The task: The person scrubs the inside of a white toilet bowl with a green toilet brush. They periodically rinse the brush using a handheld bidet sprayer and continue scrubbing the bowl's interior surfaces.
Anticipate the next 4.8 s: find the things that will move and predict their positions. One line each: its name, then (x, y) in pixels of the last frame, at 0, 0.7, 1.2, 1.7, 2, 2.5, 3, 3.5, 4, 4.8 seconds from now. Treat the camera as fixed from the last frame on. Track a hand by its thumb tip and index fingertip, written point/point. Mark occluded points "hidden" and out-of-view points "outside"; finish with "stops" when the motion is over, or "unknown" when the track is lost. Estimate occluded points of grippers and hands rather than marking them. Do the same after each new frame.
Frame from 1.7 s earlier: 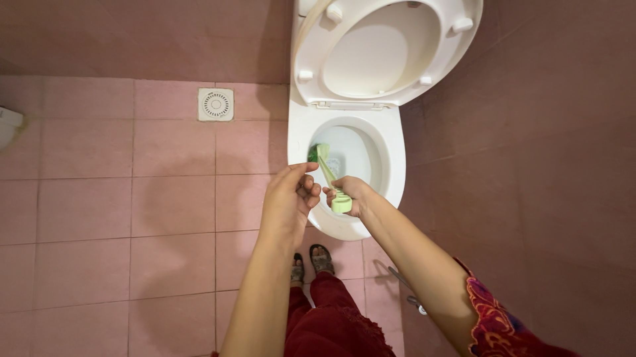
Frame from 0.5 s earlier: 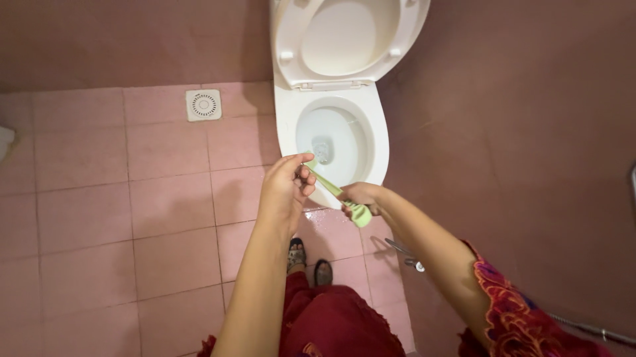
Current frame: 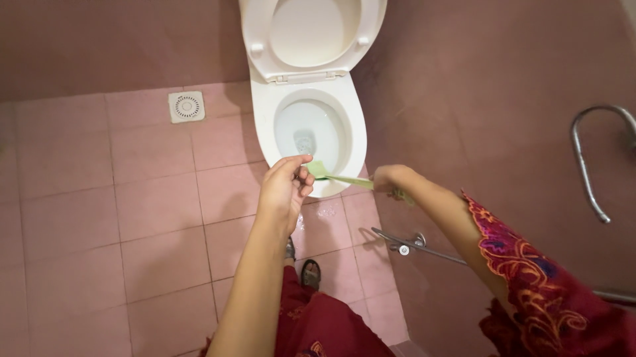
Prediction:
green toilet brush: (356, 181) (352, 187) (313, 176) (324, 183) (316, 176) (310, 160) (289, 154) (287, 143) (279, 124) (304, 95)
left hand: (300, 160)/(309, 159) (297, 159)/(308, 159) (251, 129)/(263, 131) (244, 113)/(256, 117) (260, 98)/(272, 102) (280, 69)/(291, 75) (272, 35)/(281, 45) (271, 34)/(278, 44) (256, 4)/(266, 27) outside/(290, 6)
right hand: (378, 188)/(368, 185) (371, 197)/(367, 199) (323, 186)/(317, 183) (336, 193)/(332, 188) (323, 186)/(318, 181) (318, 167)/(313, 168) (289, 165)/(290, 168) (289, 151)/(292, 153) (286, 126)/(283, 132) (312, 99)/(312, 98)

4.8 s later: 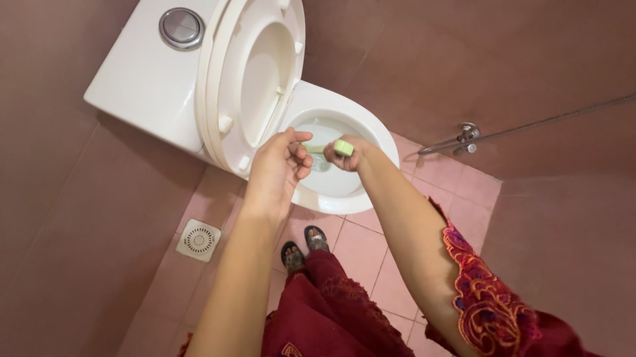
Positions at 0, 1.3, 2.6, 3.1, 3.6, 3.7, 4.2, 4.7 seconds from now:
green toilet brush: (322, 150) (333, 183) (376, 197) (392, 198) (399, 252) (402, 260) (384, 272) (395, 265)
left hand: (288, 130)/(307, 137) (286, 125)/(304, 132) (301, 165)/(308, 163) (325, 189)/(331, 187) (369, 253)/(378, 248) (377, 260)/(387, 255) (384, 286)/(393, 284) (360, 304)/(369, 300)
right hand: (331, 146)/(333, 146) (343, 188)/(343, 193) (391, 202)/(384, 198) (417, 211)/(421, 215) (429, 274)/(412, 253) (432, 287)/(415, 263) (405, 311)/(397, 283) (413, 299)/(407, 276)

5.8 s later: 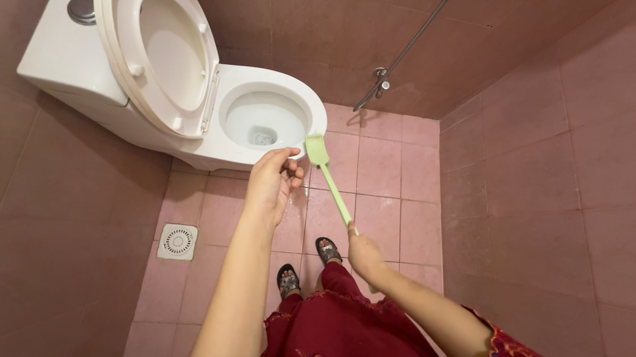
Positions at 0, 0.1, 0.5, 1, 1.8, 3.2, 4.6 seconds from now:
green toilet brush: (341, 205) (346, 197) (334, 211) (335, 189) (341, 184) (351, 172) (359, 138)
left hand: (286, 150)/(295, 153) (287, 152)/(296, 153) (288, 149)/(297, 151) (289, 146)/(297, 146) (293, 145)/(302, 144) (293, 111)/(303, 113) (310, 82)/(319, 83)
right hand: (358, 243)/(355, 219) (359, 226)/(358, 209) (346, 253)/(347, 227) (346, 219)/(344, 205) (351, 213)/(350, 198) (367, 200)/(362, 179) (369, 154)/(366, 142)

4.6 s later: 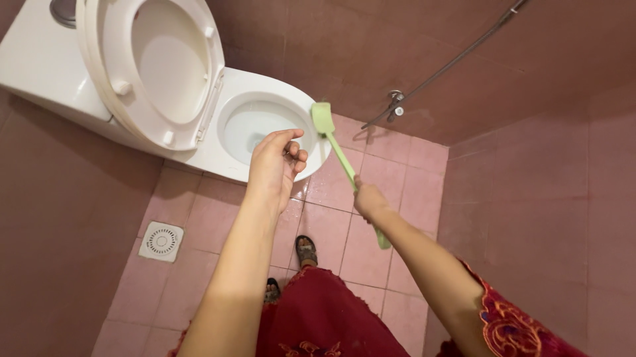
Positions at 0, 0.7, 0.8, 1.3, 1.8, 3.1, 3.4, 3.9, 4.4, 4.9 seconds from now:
green toilet brush: (349, 171) (324, 220) (332, 217) (331, 233) (349, 223) (252, 217) (247, 196) (248, 189) (248, 174) (250, 165)
left hand: (289, 133)/(300, 132) (263, 164)/(274, 163) (248, 169)/(259, 170) (245, 179)/(258, 178) (251, 179)/(264, 178) (145, 171)/(160, 170) (126, 164)/(141, 164) (146, 142)/(159, 141) (151, 131)/(165, 128) (142, 109)/(156, 108)
right hand: (357, 191)/(357, 175) (338, 248)/(334, 225) (349, 244)/(344, 223) (343, 262)/(341, 239) (361, 250)/(358, 229) (275, 241)/(265, 217) (270, 216)/(257, 196) (272, 207)/(259, 187) (274, 195)/(261, 175) (262, 181)/(263, 168)

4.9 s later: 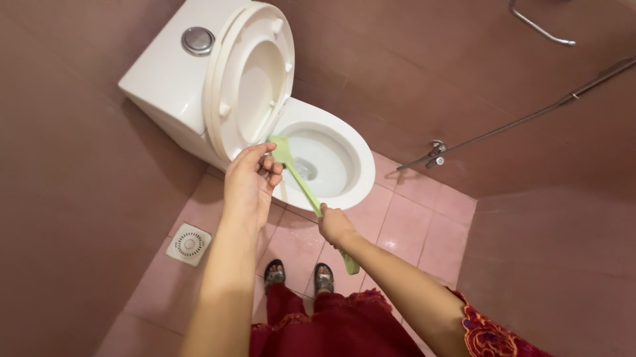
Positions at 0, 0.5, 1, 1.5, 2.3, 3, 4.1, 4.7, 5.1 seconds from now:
green toilet brush: (312, 199) (294, 175) (288, 177) (308, 156) (335, 140) (333, 142) (334, 136) (331, 129) (330, 172)
left hand: (262, 147)/(271, 147) (237, 128)/(248, 130) (250, 116)/(259, 118) (260, 103)/(270, 106) (295, 94)/(303, 96) (302, 95)/(310, 97) (297, 99)/(304, 101) (288, 106)/(293, 109) (290, 117)/(297, 119)
right hand: (323, 217)/(322, 204) (302, 195)/(299, 192) (293, 199)/(292, 196) (318, 174)/(316, 169) (347, 159)/(343, 146) (345, 160)/(340, 145) (349, 154)/(339, 141) (349, 148)/(337, 132) (339, 190)/(338, 175)

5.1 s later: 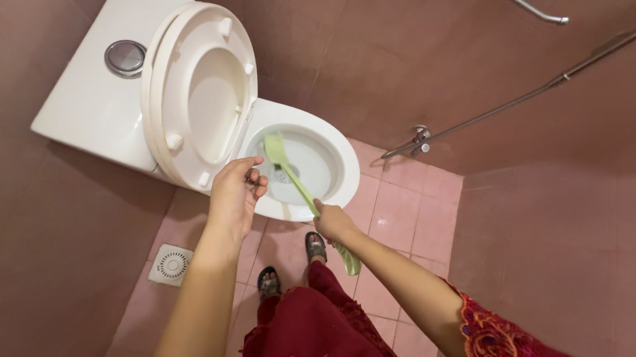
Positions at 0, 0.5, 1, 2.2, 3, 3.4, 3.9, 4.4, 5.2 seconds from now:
green toilet brush: (308, 198) (302, 221) (301, 216) (316, 217) (362, 197) (356, 201) (375, 184) (375, 172) (372, 192)
left hand: (251, 162)/(260, 162) (242, 182)/(251, 180) (248, 191)/(257, 188) (265, 185)/(272, 183) (275, 178)/(281, 178) (277, 174)/(282, 173) (293, 176)/(300, 175) (285, 167)/(292, 166) (287, 158)/(295, 156)
right hand: (320, 219)/(318, 199) (307, 233)/(307, 231) (304, 223)/(309, 227) (325, 228)/(319, 219) (382, 203)/(371, 199) (373, 204)/(372, 204) (392, 190)/(394, 186) (394, 182)/(390, 173) (387, 195)/(389, 194)

